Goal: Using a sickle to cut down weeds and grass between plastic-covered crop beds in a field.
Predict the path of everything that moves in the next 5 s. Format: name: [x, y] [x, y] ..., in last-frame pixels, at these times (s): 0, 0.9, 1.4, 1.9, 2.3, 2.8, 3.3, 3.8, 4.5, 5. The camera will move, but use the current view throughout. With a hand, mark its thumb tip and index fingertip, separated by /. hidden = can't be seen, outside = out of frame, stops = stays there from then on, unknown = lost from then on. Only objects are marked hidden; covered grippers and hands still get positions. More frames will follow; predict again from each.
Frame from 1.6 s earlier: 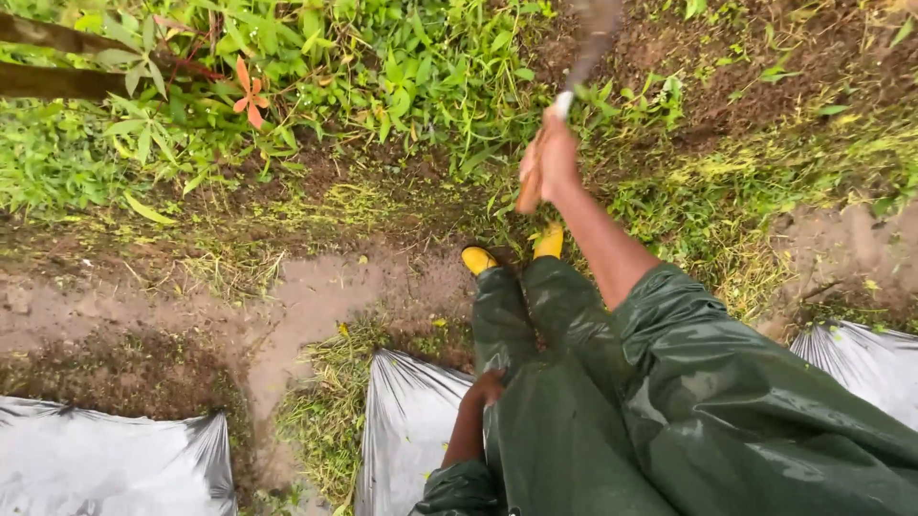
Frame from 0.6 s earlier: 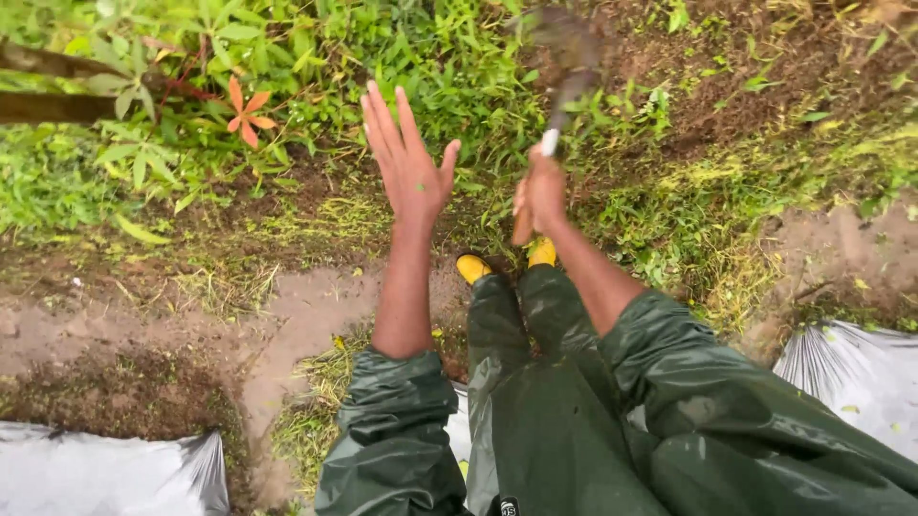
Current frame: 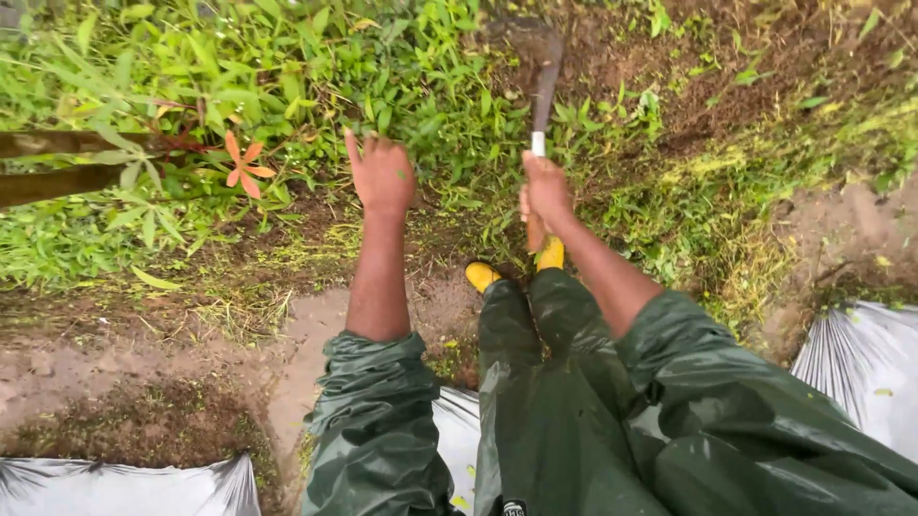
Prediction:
curved sickle with wooden handle: [539, 129] [521, 150] [529, 161] [501, 182] [524, 147] [533, 146] [514, 179] [511, 179] [518, 120] [510, 131]
left hand: [405, 160]/[400, 144] [427, 177]/[428, 179] [446, 187]/[445, 198] [450, 183]/[446, 173] [455, 193]/[454, 185] [460, 206]/[456, 199] [477, 223]/[475, 222] [453, 230]/[439, 215] [447, 254]/[427, 240] [440, 264]/[434, 253]
right hand: [531, 149]/[525, 170] [515, 172]/[512, 193] [523, 185]/[525, 208] [502, 198]/[502, 217] [516, 175]/[513, 200] [525, 165]/[521, 184] [528, 186]/[523, 208] [514, 202]/[521, 219] [511, 148]/[507, 176] [508, 162]/[512, 189]

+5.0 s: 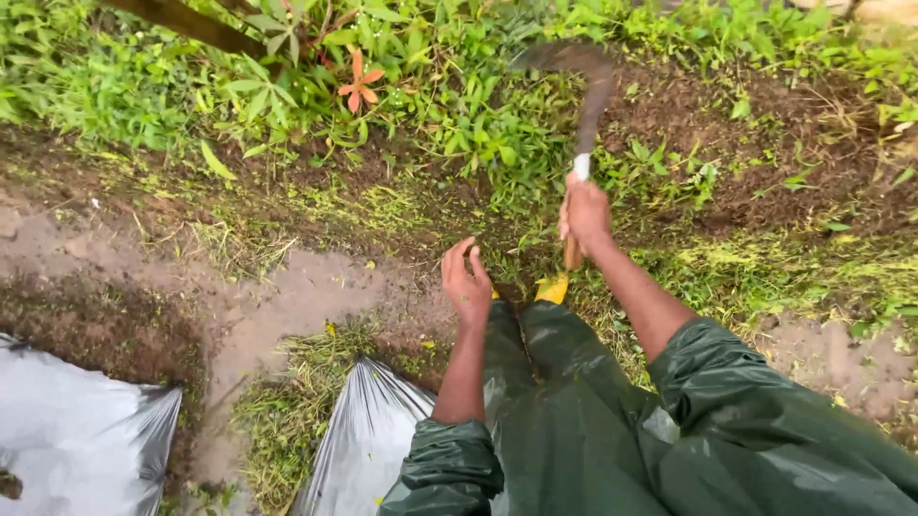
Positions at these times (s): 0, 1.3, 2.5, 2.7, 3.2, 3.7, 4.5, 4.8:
curved sickle with wooden handle: [584, 151] [576, 202] [631, 211] [638, 189] [625, 217] [598, 215] [630, 201] [499, 269]
left hand: [471, 249]/[470, 237] [483, 264]/[480, 252] [468, 269]/[465, 256] [451, 274]/[449, 262] [445, 280]/[443, 268] [443, 280]/[443, 268] [431, 285]/[419, 272] [426, 290]/[412, 276]
right hand: [571, 177]/[565, 202] [574, 219]/[571, 236] [616, 224]/[599, 243] [615, 205]/[594, 217] [606, 224]/[580, 238] [592, 230]/[576, 240] [611, 219]/[590, 231] [514, 273]/[521, 305]

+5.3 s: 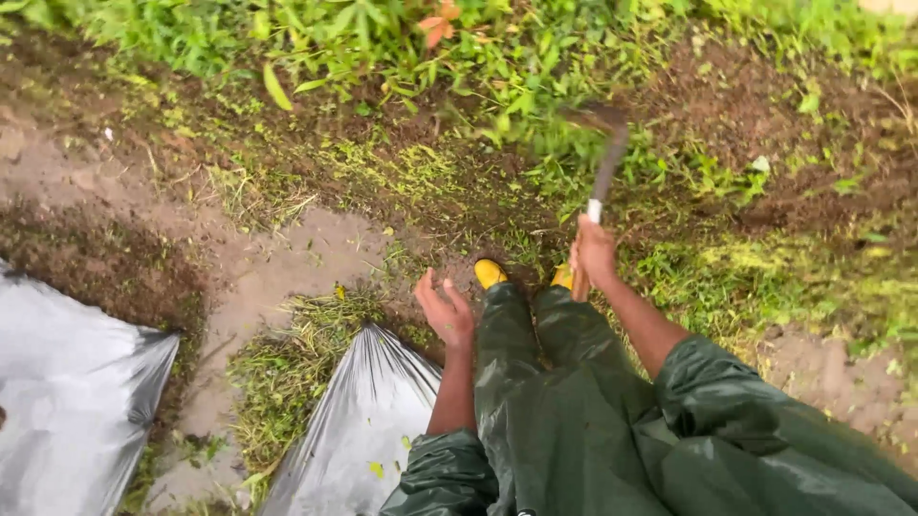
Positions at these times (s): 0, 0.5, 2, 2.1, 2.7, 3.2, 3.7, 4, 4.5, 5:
curved sickle with wooden handle: [597, 199] [594, 187] [636, 140] [666, 95] [638, 136] [641, 138] [653, 143] [654, 125] [669, 118] [688, 117]
left hand: [444, 280]/[428, 267] [419, 327]/[403, 318] [520, 360]/[509, 352] [523, 366]/[512, 359] [573, 410]/[559, 405] [602, 428]/[585, 420] [625, 394]/[611, 388] stops
right hand: [599, 209]/[590, 230] [588, 200]/[582, 221] [645, 163]/[651, 181] [663, 128]/[660, 153] [642, 149]/[653, 175] [638, 155]/[651, 174] [662, 157]/[674, 178] [663, 144]/[671, 164] [667, 145]/[670, 166] [688, 144]/[689, 163]

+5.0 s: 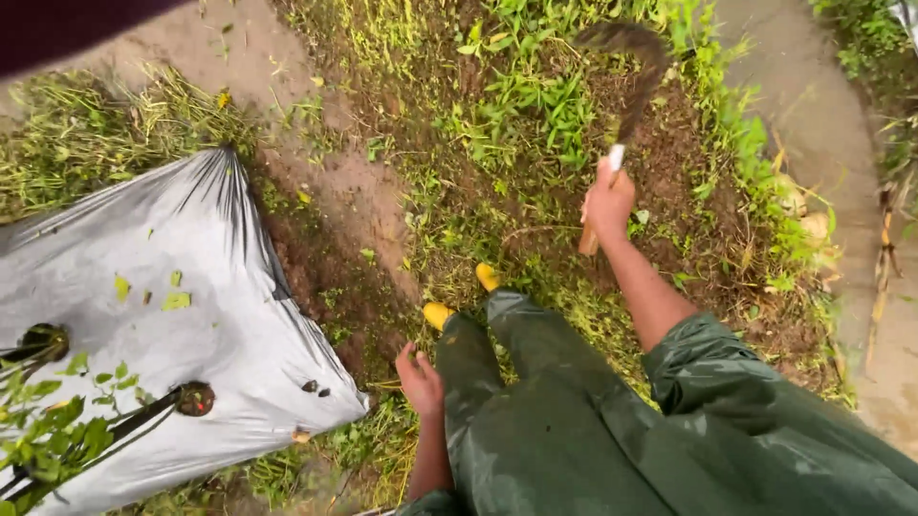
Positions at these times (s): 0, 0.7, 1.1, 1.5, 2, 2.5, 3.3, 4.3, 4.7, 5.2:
curved sickle with wooden handle: [620, 143] [587, 200] [624, 178] [586, 226] [589, 199] [588, 202] [571, 179] [546, 88] [584, 71] [588, 86]
right hand: [605, 166]/[595, 186] [581, 217]/[583, 233] [608, 196]/[600, 213] [582, 240]/[585, 257] [580, 218]/[583, 239] [579, 211]/[582, 228] [565, 194]/[563, 211] [542, 99]/[539, 112] [568, 90]/[555, 107] [569, 105]/[556, 118]

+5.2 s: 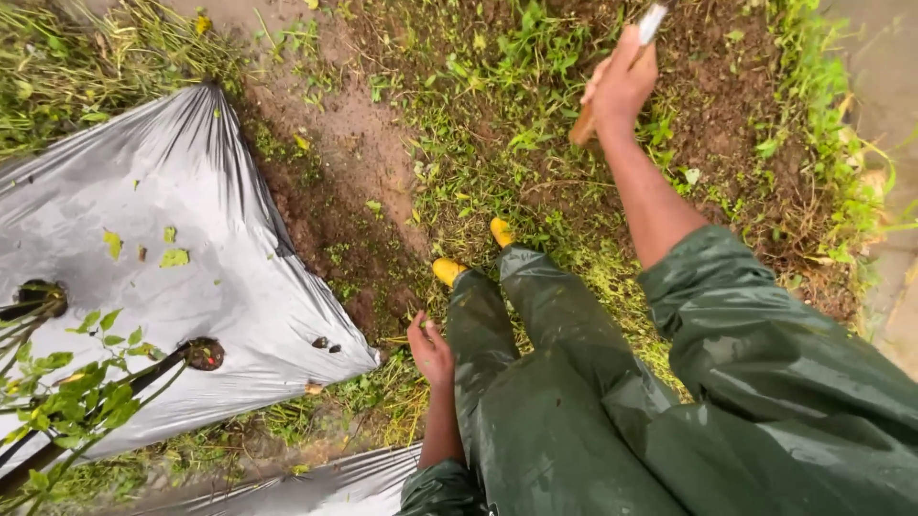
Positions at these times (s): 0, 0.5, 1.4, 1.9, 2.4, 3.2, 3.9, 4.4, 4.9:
curved sickle with wooden handle: [656, 16] [628, 63] [560, 172] [654, 159] [674, 188] [638, 278] [735, 231] [773, 191] [712, 113]
left hand: [428, 324]/[420, 313] [420, 327]/[416, 316] [407, 317]/[404, 306] [413, 314]/[409, 303] [429, 314]/[423, 302] [417, 308]/[413, 295] [400, 309]/[390, 298] [411, 274]/[400, 264] [417, 253]/[404, 245]
right hand: [628, 42]/[609, 57] [606, 88]/[600, 109] [559, 186]/[569, 208] [636, 178]/[626, 186] [654, 201]/[641, 218] [629, 292]/[630, 311] [725, 244]/[692, 248] [762, 196]/[734, 194] [704, 131]/[673, 147]

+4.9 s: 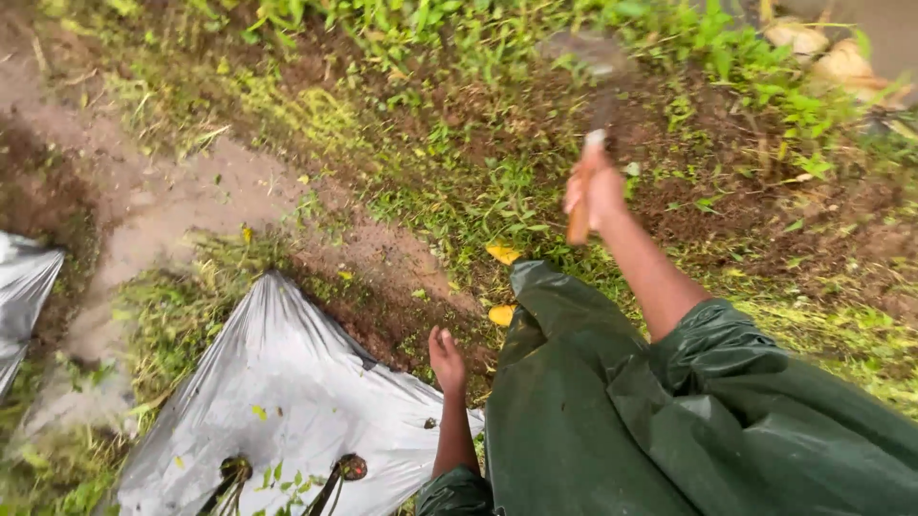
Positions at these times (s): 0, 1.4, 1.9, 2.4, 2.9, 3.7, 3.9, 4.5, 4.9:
curved sickle with wooden handle: [597, 130] [468, 122] [508, 66] [593, 40] [565, 38] [481, 154] [539, 20] outside outside
left hand: [444, 334]/[435, 330] [441, 345]/[436, 339] [436, 358]/[432, 353] [435, 355]/[433, 352] [434, 338]/[432, 334] [442, 339]/[440, 333] [435, 348]/[434, 341] [434, 352]/[432, 346] [440, 345]/[441, 338]
right hand: [600, 146]/[582, 170] [483, 144]/[478, 154] [524, 86]/[520, 104] [573, 64]/[549, 82] [563, 50]/[540, 76] [489, 175]/[489, 192] [528, 47]/[504, 72] outside/[510, 15] outside/[502, 24]

